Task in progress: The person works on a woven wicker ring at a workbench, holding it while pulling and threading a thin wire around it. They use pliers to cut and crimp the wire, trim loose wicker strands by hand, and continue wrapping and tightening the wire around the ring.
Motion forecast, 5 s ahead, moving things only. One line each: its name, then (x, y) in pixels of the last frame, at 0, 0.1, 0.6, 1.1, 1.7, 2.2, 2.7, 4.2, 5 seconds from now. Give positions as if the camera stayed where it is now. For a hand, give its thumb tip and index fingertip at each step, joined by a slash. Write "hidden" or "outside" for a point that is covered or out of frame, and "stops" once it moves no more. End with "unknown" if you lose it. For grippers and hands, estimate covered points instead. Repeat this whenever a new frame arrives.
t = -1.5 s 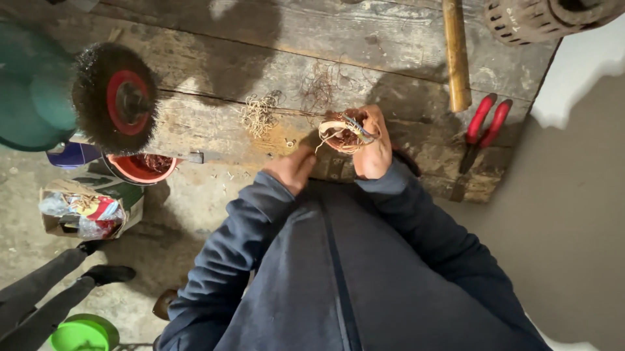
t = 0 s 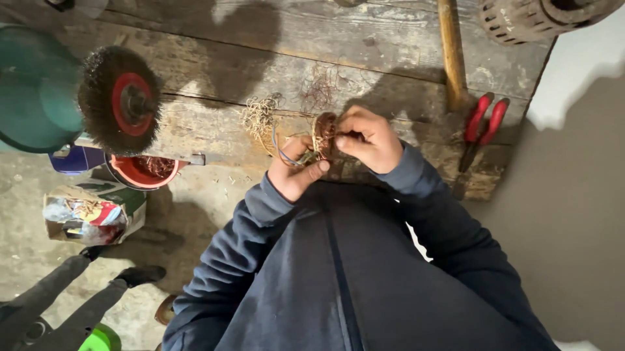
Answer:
copper wire coil ring: (323, 136) (321, 133) (320, 136) (320, 131) (328, 141) (346, 142) (378, 126) (339, 142) (323, 160)
thin pale binding string: (335, 135) (335, 138) (337, 152) (330, 156) (351, 142) (334, 156) (347, 149) (336, 164) (317, 158)
left hand: (327, 166)/(323, 150) (322, 163)/(319, 146) (321, 160)/(324, 137) (309, 144)/(316, 136) (329, 162)/(331, 148) (331, 179)/(333, 173) (277, 194)/(289, 206) (335, 183)/(331, 187) (331, 193)/(315, 154)
right hand: (341, 144)/(341, 137) (351, 144)/(351, 142) (385, 177)/(378, 181) (356, 180)/(354, 184) (361, 146)/(372, 135) (348, 158)/(356, 143) (389, 119)/(384, 114) (343, 150)/(350, 135) (331, 177)/(324, 172)

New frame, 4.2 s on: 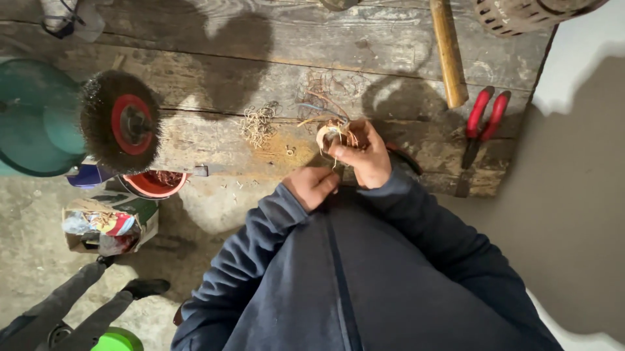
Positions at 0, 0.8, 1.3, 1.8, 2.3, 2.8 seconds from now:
copper wire coil ring: (336, 139) (320, 158) (312, 151) (310, 144) (302, 125) (311, 127)
thin pale binding string: (335, 162) (314, 157) (326, 161) (319, 149) (340, 144) (357, 132)
left hand: (334, 181)/(332, 185) (329, 191)/(310, 153) (307, 171)/(300, 148) (306, 167)/(298, 145) (293, 134)/(288, 112) (297, 123)/(299, 111)
right hand: (340, 147)/(347, 132) (330, 175)/(323, 170) (334, 165)/(332, 157) (320, 159)/(327, 145) (363, 157)/(363, 168) (391, 154)/(386, 156)

